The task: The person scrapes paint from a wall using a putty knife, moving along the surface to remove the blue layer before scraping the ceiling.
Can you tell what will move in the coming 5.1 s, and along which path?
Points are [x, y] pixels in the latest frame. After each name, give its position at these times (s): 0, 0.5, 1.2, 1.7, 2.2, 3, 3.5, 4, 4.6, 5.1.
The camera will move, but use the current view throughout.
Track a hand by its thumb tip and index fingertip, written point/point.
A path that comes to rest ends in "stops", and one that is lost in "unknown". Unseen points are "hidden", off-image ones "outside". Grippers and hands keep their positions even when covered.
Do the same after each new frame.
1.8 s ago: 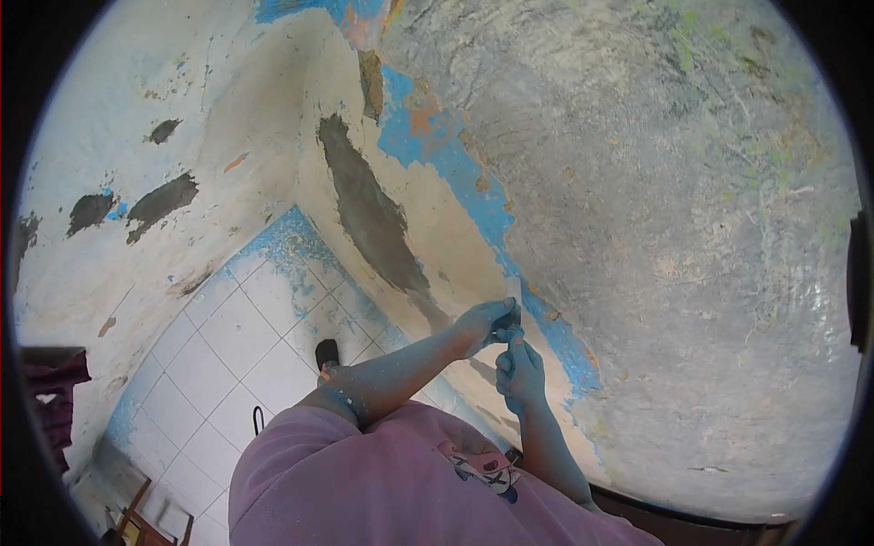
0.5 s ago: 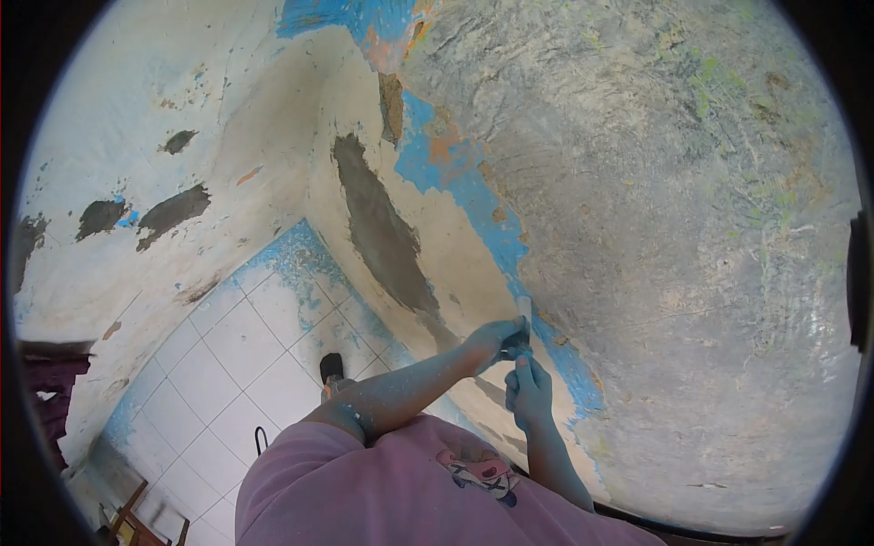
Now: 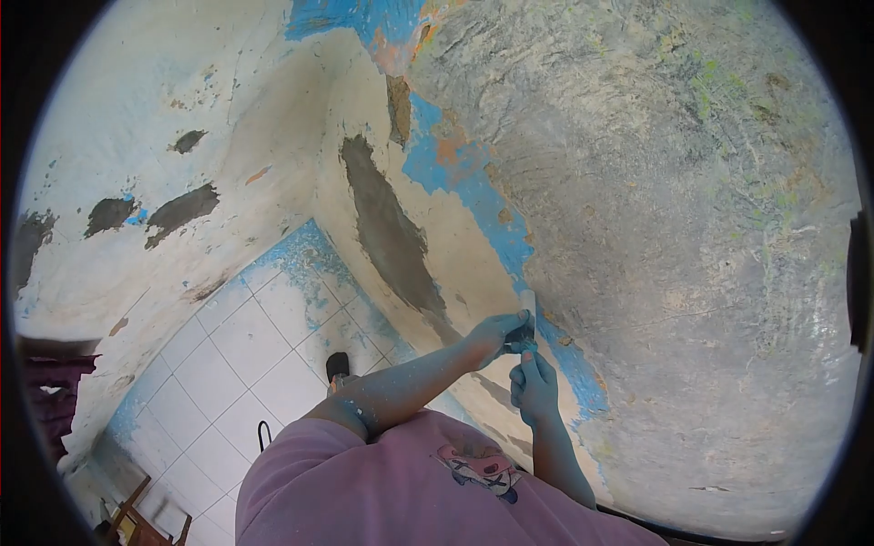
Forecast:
metal putty knife with blue handle: [527, 336] [524, 329] [513, 316] [519, 327] [519, 330] [517, 331] [513, 315] [511, 306] [515, 316] [514, 319]
left hand: [522, 311]/[530, 325] [518, 302]/[524, 316] [505, 293]/[514, 307] [511, 304]/[519, 317] [515, 306]/[518, 322] [512, 305]/[520, 319] [503, 289]/[514, 305] [501, 281]/[513, 296] [507, 287]/[516, 301] [504, 290]/[511, 304]
right hand: [527, 352]/[514, 355] [522, 341]/[509, 345] [510, 335]/[497, 337] [517, 344]/[505, 346] [518, 344]/[506, 349] [523, 345]/[506, 348] [514, 338]/[501, 329] [516, 324]/[501, 324] [519, 338]/[504, 336] [513, 336]/[498, 334]

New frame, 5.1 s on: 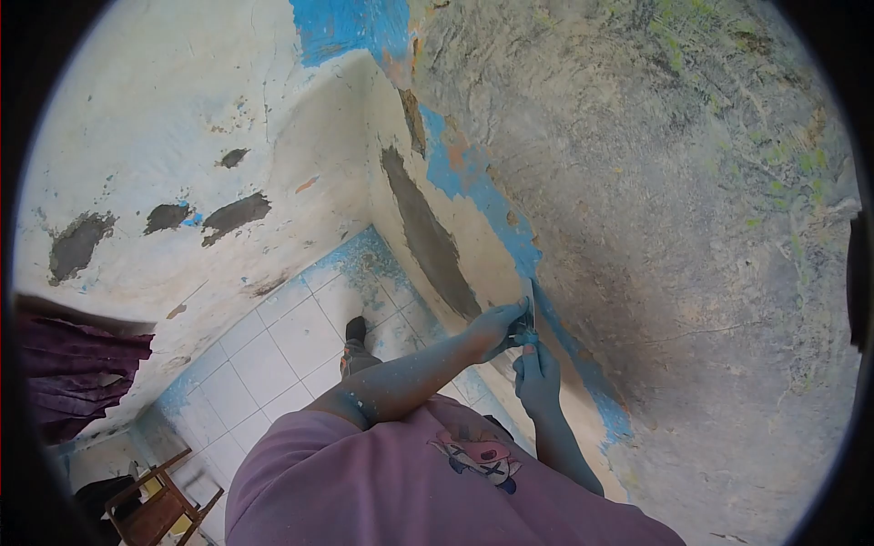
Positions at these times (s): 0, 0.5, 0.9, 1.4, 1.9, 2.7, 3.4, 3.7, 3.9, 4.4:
metal putty knife with blue handle: [530, 326] [524, 314] [522, 309] [517, 305] [509, 292] [510, 292] [487, 265] [496, 276] [477, 256] [468, 243]
left hand: [521, 295]/[529, 311] [516, 287]/[526, 302] [514, 279]/[522, 299] [510, 274]/[518, 293] [501, 263]/[512, 282] [505, 267]/[510, 286] [483, 240]/[490, 261] [491, 248]/[494, 273] [477, 232]/[480, 256] [469, 219]/[475, 243]
right hand: [526, 344]/[515, 342] [523, 334]/[509, 333] [520, 330]/[506, 332] [517, 321]/[505, 321] [509, 307]/[496, 308] [513, 305]/[502, 305] [482, 278]/[473, 279] [491, 285]/[480, 288] [472, 266]/[460, 269] [460, 255]/[451, 259]

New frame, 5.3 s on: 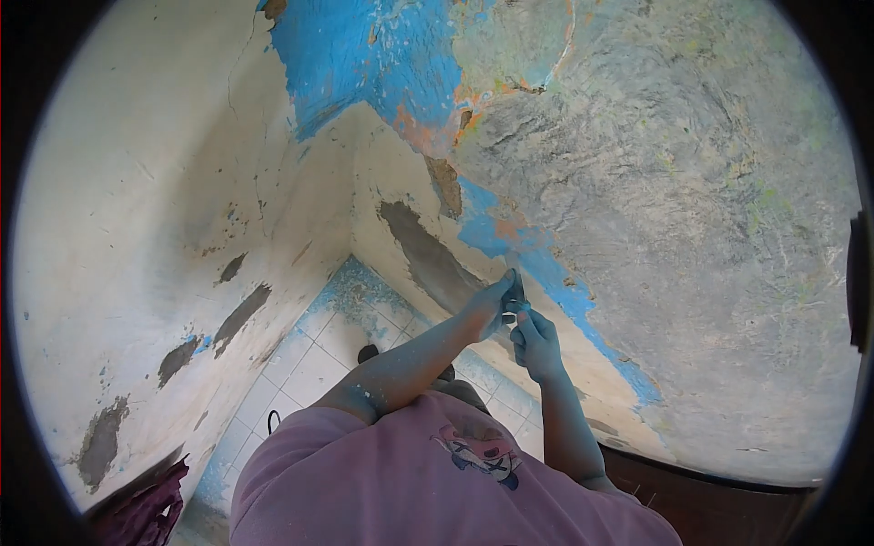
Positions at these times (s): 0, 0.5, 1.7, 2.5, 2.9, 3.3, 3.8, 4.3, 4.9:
metal putty knife with blue handle: [518, 298] [518, 297] [527, 306] [572, 347] [577, 343] [584, 351] [587, 374] [568, 364] [571, 348]
left hand: [509, 275]/[523, 292] [509, 276]/[520, 296] [519, 283]/[530, 301] [565, 330]/[573, 345] [569, 327]/[575, 338] [580, 335]/[583, 348] [600, 374]/[586, 374] [570, 361]/[563, 369] [578, 345]/[570, 354]
right hand: [523, 312]/[510, 315] [524, 314]/[510, 317] [536, 323]/[521, 329] [580, 359]/[566, 365] [582, 365]/[569, 365] [586, 376]/[574, 367] [581, 392]/[572, 387] [571, 373]/[560, 369] [574, 353]/[551, 354]

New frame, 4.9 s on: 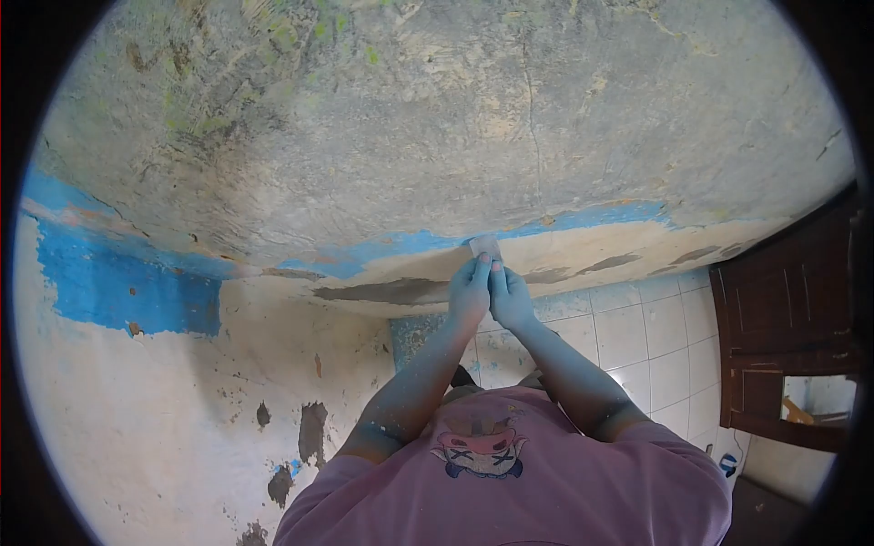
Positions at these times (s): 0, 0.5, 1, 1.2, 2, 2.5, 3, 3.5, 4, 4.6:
metal putty knife with blue handle: [489, 265] [490, 267] [490, 269] [488, 263] [493, 266] [495, 263] [495, 253] [587, 268] [618, 265] [632, 237]
left hand: [486, 258]/[497, 270] [488, 265]/[500, 277] [490, 267]/[500, 278] [486, 260]/[495, 273] [492, 268]/[500, 279] [492, 259]/[499, 275] [496, 249]/[503, 263] [569, 306]/[563, 288] [588, 277]/[589, 277] [604, 265]/[609, 273]
right hand: [494, 267]/[484, 285] [498, 274]/[485, 289] [499, 275]/[488, 291] [496, 270]/[485, 287] [499, 275]/[489, 293] [502, 270]/[490, 292] [505, 257]/[492, 275] [596, 265]/[571, 278] [635, 260]/[646, 244] [643, 243]/[658, 227]

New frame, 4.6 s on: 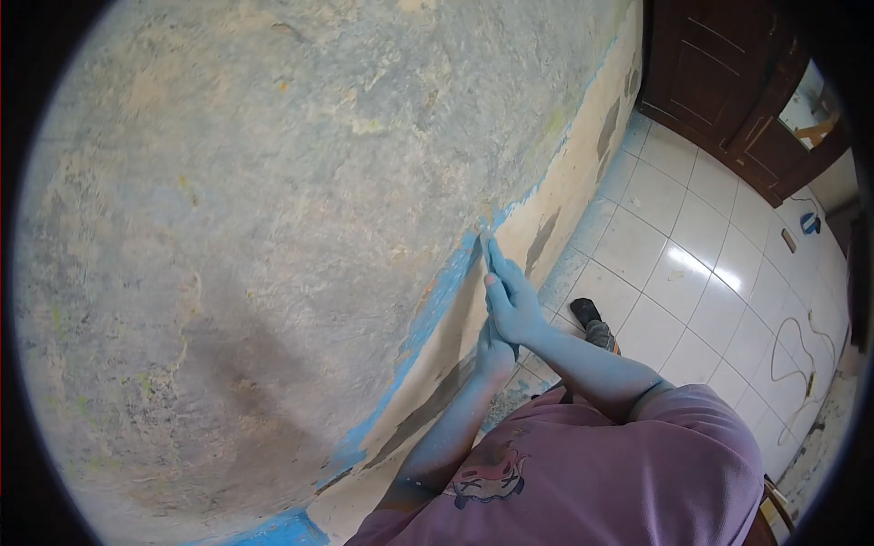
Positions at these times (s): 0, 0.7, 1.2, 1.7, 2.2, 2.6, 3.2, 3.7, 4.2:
metal putty knife with blue handle: [489, 270] [486, 267] [489, 257] [502, 244] [511, 242] [515, 224] [547, 185] [564, 162] [565, 160]
left hand: [494, 312]/[512, 303] [502, 308]/[508, 297] [508, 298]/[504, 283] [504, 291]/[520, 292] [514, 281]/[533, 286] [518, 278]/[535, 285] [553, 222]/[574, 241] [568, 197]/[581, 211] [572, 200]/[582, 212]
right hand: [491, 281]/[495, 242] [489, 280]/[494, 243] [491, 267]/[497, 228] [507, 251]/[511, 221] [514, 244]/[519, 211] [520, 229]/[522, 207] [548, 184]/[548, 162] [570, 158]/[570, 146] [573, 152]/[571, 142]

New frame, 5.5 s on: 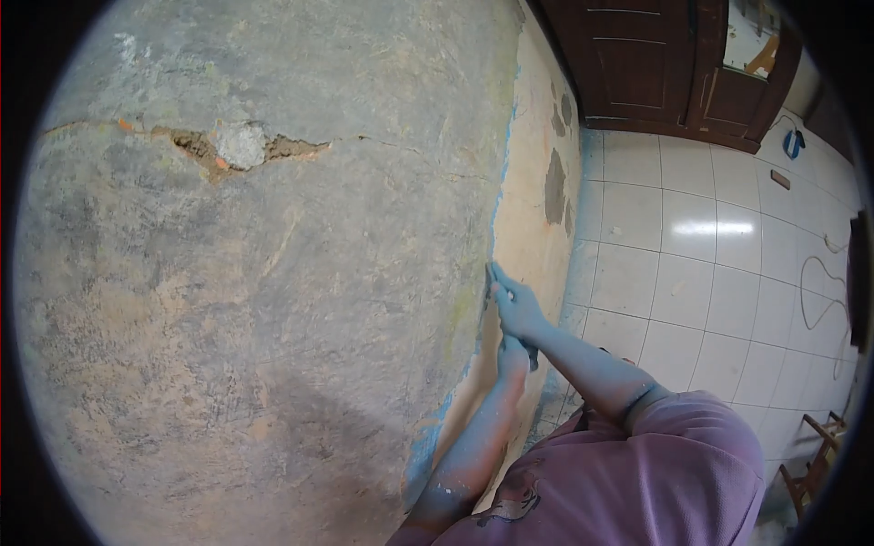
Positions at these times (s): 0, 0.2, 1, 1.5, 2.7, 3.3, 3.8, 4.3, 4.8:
metal putty knife with blue handle: [494, 289] [497, 270] [447, 298] [480, 215] [518, 161] [521, 153] [530, 184] [526, 241] [528, 206]
left hand: [515, 326]/[533, 336] [519, 311]/[539, 323] [471, 323]/[486, 321] [497, 238]/[512, 238] [530, 188]/[547, 197] [541, 177]/[561, 188] [540, 204]/[560, 213] [557, 257]/[575, 249] [548, 249]/[554, 242]
right hand: [495, 288]/[495, 272] [497, 269]/[498, 254] [449, 307]/[439, 308] [469, 192]/[463, 214] [516, 142]/[513, 141] [519, 145]/[513, 138] [520, 173]/[514, 165] [535, 249]/[524, 253] [549, 206]/[542, 203]

